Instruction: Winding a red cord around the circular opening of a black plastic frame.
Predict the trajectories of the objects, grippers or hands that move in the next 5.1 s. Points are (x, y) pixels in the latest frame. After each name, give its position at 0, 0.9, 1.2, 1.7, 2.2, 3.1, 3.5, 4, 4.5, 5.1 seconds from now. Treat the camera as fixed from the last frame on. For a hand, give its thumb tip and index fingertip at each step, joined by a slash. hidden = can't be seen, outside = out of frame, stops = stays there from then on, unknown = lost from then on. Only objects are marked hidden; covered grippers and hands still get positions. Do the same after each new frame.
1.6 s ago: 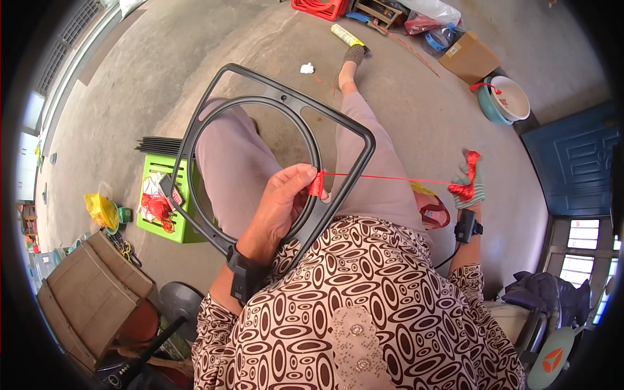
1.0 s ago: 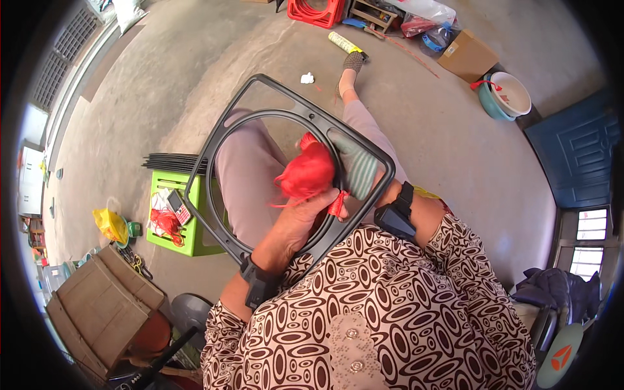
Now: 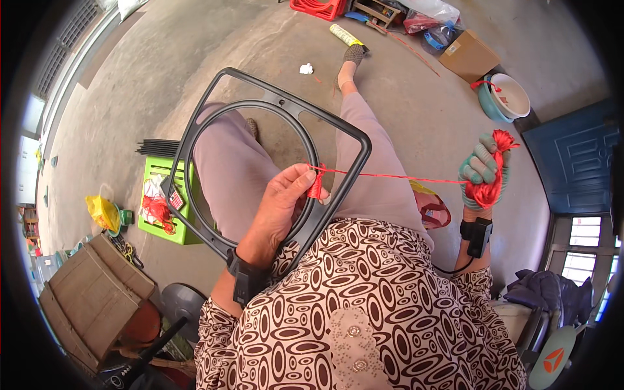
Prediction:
bundle of red cord: (492, 172) (461, 172) (461, 170) (418, 171) (353, 179) (354, 187) (352, 160) (319, 178) (377, 148) (448, 182)
left hand: (311, 171)/(316, 177) (303, 165)/(309, 175) (303, 167)/(308, 177) (306, 167)/(311, 178) (312, 170)/(316, 182) (311, 170)/(316, 180) (307, 177)/(310, 186) (323, 187)/(327, 177) (300, 172)/(310, 182) (298, 171)/(301, 174)
right hand: (507, 149)/(495, 150) (475, 152)/(458, 152) (473, 150)/(456, 149) (425, 150)/(417, 150) (333, 165)/(327, 160) (340, 176)/(336, 174) (348, 152)/(352, 141) (323, 134)/(295, 146) (387, 128)/(372, 125) (468, 153)/(444, 156)

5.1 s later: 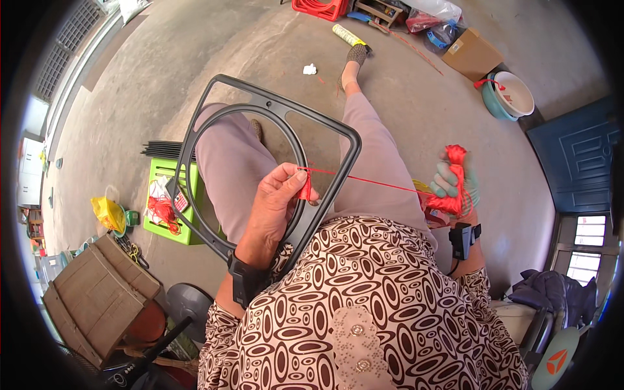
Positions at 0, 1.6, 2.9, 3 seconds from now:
black plastic frame with circular opening: (258, 173) (264, 169) (271, 168) (270, 169)
bundle of red cord: (451, 182) (390, 156) (333, 169) (333, 170)
left hand: (301, 172)/(304, 176) (313, 176)/(319, 185) (319, 181)/(329, 178) (317, 181)/(328, 178)
right hand: (471, 152)/(447, 156) (408, 135)/(396, 133) (334, 139)/(298, 138) (333, 141)/(298, 139)

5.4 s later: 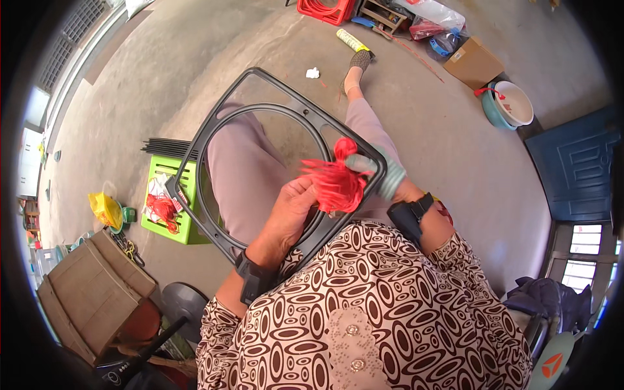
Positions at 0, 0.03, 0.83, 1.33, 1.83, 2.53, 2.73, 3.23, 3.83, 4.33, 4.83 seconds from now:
black plastic frame with circular opening: (273, 172) (272, 171) (273, 171) (287, 169) (276, 171) (273, 172) (276, 171) (281, 169) (274, 169) (274, 170) (280, 169)
bundle of red cord: (337, 178) (344, 179) (444, 183) (308, 166) (345, 184) (462, 191) (431, 170) (314, 177) (363, 177) (457, 190) (306, 149)
left hand: (322, 177)/(330, 177) (322, 177)/(330, 179) (316, 170)/(319, 180) (333, 181)/(342, 183) (326, 182)/(332, 182) (317, 173)/(321, 182) (321, 173)/(322, 182) (328, 180)/(337, 182) (321, 176)/(326, 182) (319, 170)/(324, 180) (327, 177)/(332, 184)
right hand: (345, 157)/(332, 148) (357, 154)/(345, 147) (453, 160)/(442, 158) (338, 143)/(319, 154) (346, 157)/(331, 153) (471, 166)/(458, 170) (437, 155)/(436, 152) (336, 140)/(307, 149) (370, 166)/(363, 151) (467, 166)/(453, 165) (342, 128)/(337, 124)

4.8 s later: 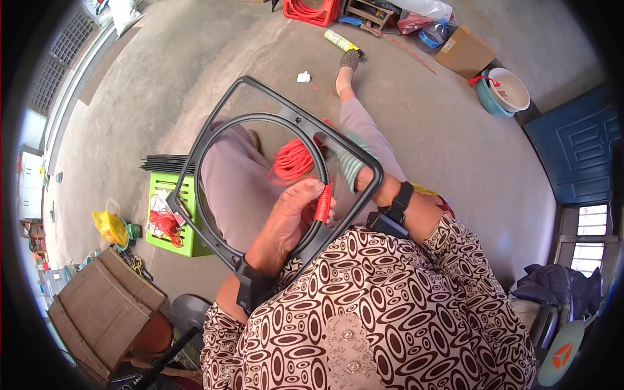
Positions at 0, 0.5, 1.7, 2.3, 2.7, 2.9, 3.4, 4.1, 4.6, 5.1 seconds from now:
bundle of red cord: (297, 157) (323, 188) (320, 136) (314, 185) (376, 161) (451, 167) (425, 184) (429, 167) (400, 156) (308, 186)
left hand: (318, 184)/(323, 190) (310, 188)/(319, 182) (314, 183)/(319, 192) (313, 181)/(318, 169) (306, 180)/(316, 191) (307, 181)/(321, 189) (310, 184)/(326, 191) (318, 186)/(326, 195) (316, 186)/(326, 194) (323, 188)/(333, 190)
right hand: (331, 132)/(326, 128) (329, 159)/(290, 153) (335, 129)/(335, 127) (319, 156)/(286, 152) (390, 146)/(377, 139) (458, 143)/(449, 146) (428, 157)/(415, 164) (449, 149)/(439, 148) (417, 128)/(410, 127) (333, 166)/(305, 180)

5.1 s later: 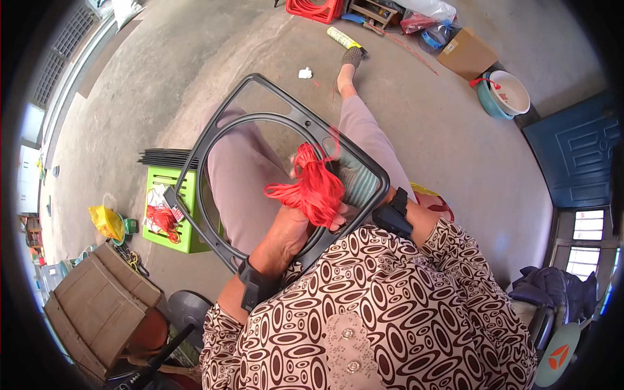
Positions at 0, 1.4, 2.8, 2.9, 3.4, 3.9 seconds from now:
bundle of red cord: (312, 185) (351, 130) (422, 181) (421, 175) (471, 181) (362, 130)
left hand: (326, 187)/(336, 189) (319, 182)/(322, 190) (305, 171)/(316, 178) (305, 172)/(314, 181) (303, 174)/(312, 183) (320, 180)/(329, 187)
right hand: (338, 166)/(310, 178) (359, 126)/(362, 121) (440, 153)/(422, 158) (444, 152)/(426, 155) (484, 170)/(468, 166) (383, 123)/(382, 119)

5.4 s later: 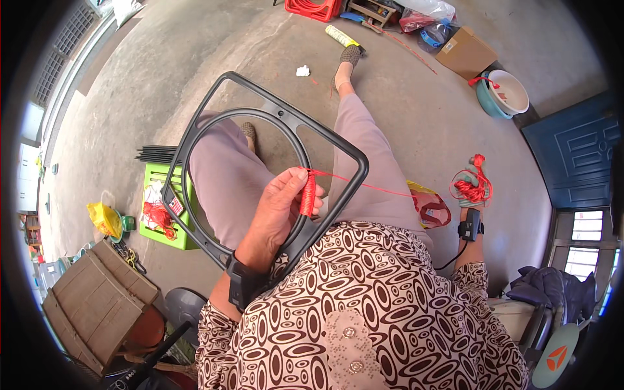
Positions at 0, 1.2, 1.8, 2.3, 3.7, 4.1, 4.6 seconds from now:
black plastic frame with circular opening: (257, 175) (270, 176) (269, 173) (270, 171) (271, 173) (276, 171) (271, 172)
bundle of red cord: (474, 182) (289, 168) (319, 180) (319, 173) (363, 126) (316, 175) (326, 187)
left hand: (300, 168)/(311, 178) (329, 181)/(337, 186) (317, 179)/(320, 167) (320, 178)/(326, 166) (319, 179)/(321, 187) (319, 179)/(334, 185) (316, 181)/(324, 181)
right hand: (478, 124)/(468, 123) (332, 150)/(319, 161) (321, 160)/(312, 158) (333, 160)/(323, 146) (377, 121)/(377, 117) (345, 169)/(321, 181) (332, 166)/(315, 157)

